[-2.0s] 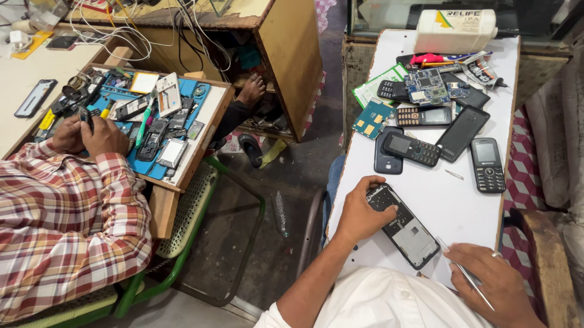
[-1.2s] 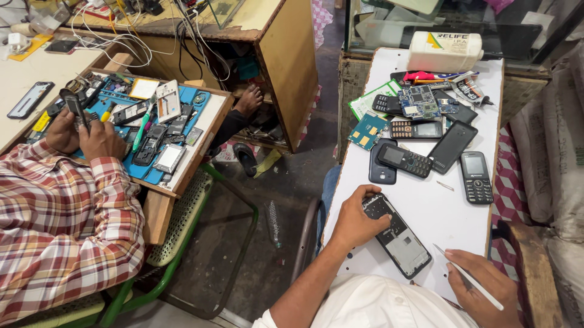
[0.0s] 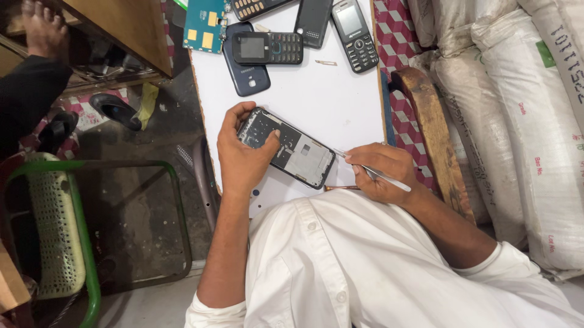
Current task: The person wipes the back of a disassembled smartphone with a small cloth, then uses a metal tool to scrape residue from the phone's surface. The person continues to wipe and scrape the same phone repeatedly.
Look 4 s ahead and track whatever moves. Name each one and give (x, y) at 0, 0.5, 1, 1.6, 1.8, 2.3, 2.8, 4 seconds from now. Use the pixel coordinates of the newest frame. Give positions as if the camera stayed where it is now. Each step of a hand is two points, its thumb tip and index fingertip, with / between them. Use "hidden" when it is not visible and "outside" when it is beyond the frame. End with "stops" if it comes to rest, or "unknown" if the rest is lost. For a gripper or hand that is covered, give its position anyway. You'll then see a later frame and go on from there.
metal tweezers: (374, 171) (372, 176) (370, 180) (425, 115) (417, 109) (419, 148) (374, 173) (352, 169)
right hand: (357, 163)/(351, 158) (356, 168)/(350, 164) (354, 171)/(344, 164) (416, 105)/(404, 98) (408, 101)/(399, 95) (402, 134)/(397, 125) (354, 164)/(353, 158) (333, 160)/(328, 153)

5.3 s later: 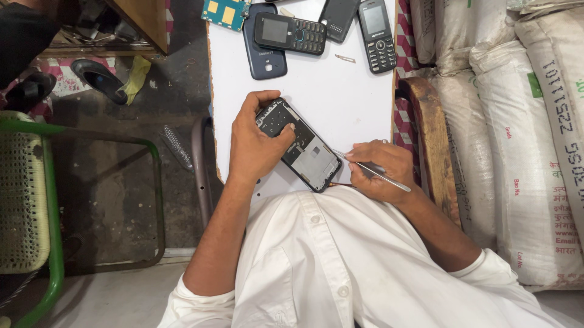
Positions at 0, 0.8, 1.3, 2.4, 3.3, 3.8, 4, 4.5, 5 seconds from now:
metal tweezers: (373, 171) (353, 161) (322, 133) (334, 139) (322, 124) (336, 136) (324, 122) (318, 110) (341, 136)
right hand: (352, 162)/(351, 155) (330, 149)/(329, 143) (304, 126)/(301, 118) (309, 130)/(312, 123) (298, 115)/(300, 111) (309, 126)/(311, 123) (301, 116)/(304, 113) (294, 110)/(299, 108) (312, 129)/(316, 126)

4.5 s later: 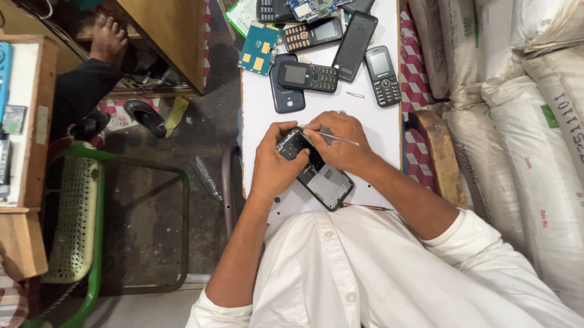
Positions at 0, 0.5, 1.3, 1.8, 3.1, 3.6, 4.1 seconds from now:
metal tweezers: (331, 137) (352, 160) (338, 147) (333, 144) (336, 145) (334, 123) (344, 139)
right hand: (311, 137)/(315, 135) (326, 154)/(330, 151) (319, 143)/(315, 132) (317, 142)/(314, 133) (322, 143)/(320, 137) (314, 132)/(316, 127) (325, 146)/(327, 140)

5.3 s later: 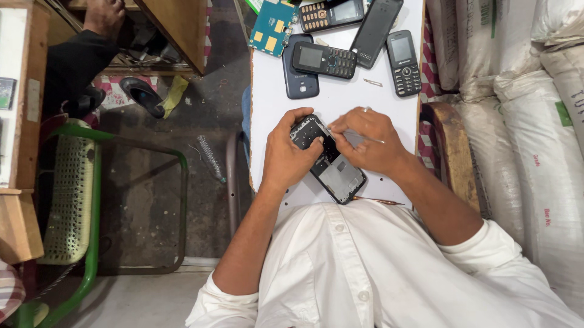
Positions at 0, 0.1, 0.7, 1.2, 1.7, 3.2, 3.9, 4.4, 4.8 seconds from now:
metal tweezers: (358, 135) (359, 139) (357, 146) (339, 142) (353, 146) (352, 149) (345, 152) (344, 144) (357, 150)
right hand: (337, 135)/(338, 130) (337, 138)/(339, 132) (334, 138)/(336, 134) (327, 134)/(325, 127) (334, 136)/(336, 134) (332, 137)/(335, 134) (329, 140)/(327, 133) (327, 133)/(326, 128) (335, 137)/(339, 135)

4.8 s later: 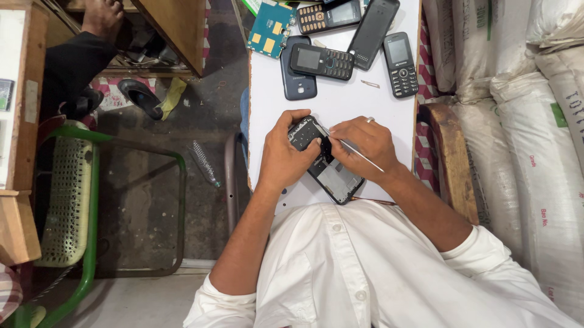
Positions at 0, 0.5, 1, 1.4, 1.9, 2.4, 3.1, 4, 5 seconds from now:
disassembled smartphone frame: (325, 159) (325, 159) (325, 160) (324, 159) (324, 160) (324, 160) (325, 159) (325, 159) (333, 149)
metal tweezers: (354, 150) (351, 149) (343, 139) (357, 134) (359, 136) (358, 140) (364, 121) (373, 134) (385, 130)
left hand: (318, 141)/(308, 113) (318, 142)/(308, 114) (317, 141)/(308, 114) (316, 141)/(307, 115) (317, 141)/(307, 114) (318, 142)/(308, 113) (319, 142)/(309, 110) (323, 147)/(319, 113) (324, 141)/(297, 103)
right hand: (332, 138)/(336, 136) (329, 138)/(332, 136) (320, 129)/(324, 124) (330, 126)/(333, 122) (334, 128)/(338, 125) (332, 135)/(337, 130) (336, 118)/(339, 115) (344, 129)/(345, 122) (359, 126)/(359, 115)

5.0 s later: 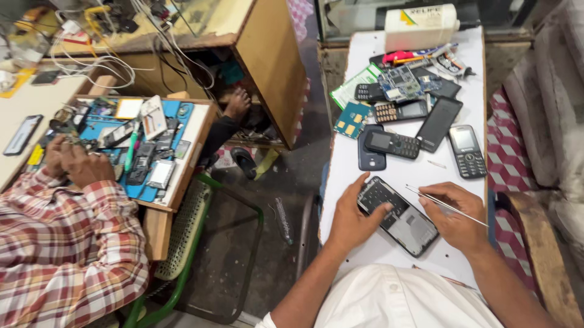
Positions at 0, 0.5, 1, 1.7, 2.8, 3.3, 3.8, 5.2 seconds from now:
disassembled smartphone frame: (397, 217) (400, 227) stops
metal tweezers: (447, 206) (446, 205) (442, 220) (441, 223) (440, 212) (436, 214) stops
left hand: (388, 207)/(367, 174) (396, 221)/(368, 184) (396, 216)/(381, 192) (394, 208)/(395, 207) (359, 201)/(360, 201) (370, 207)/(362, 208) (368, 203)/(359, 207) (310, 211)/(301, 207)
right hand: (422, 200)/(422, 190) (422, 200)/(422, 191) (417, 215)/(414, 205) (418, 223)/(411, 215) (416, 212)/(414, 206) (413, 212)/(410, 206) stops

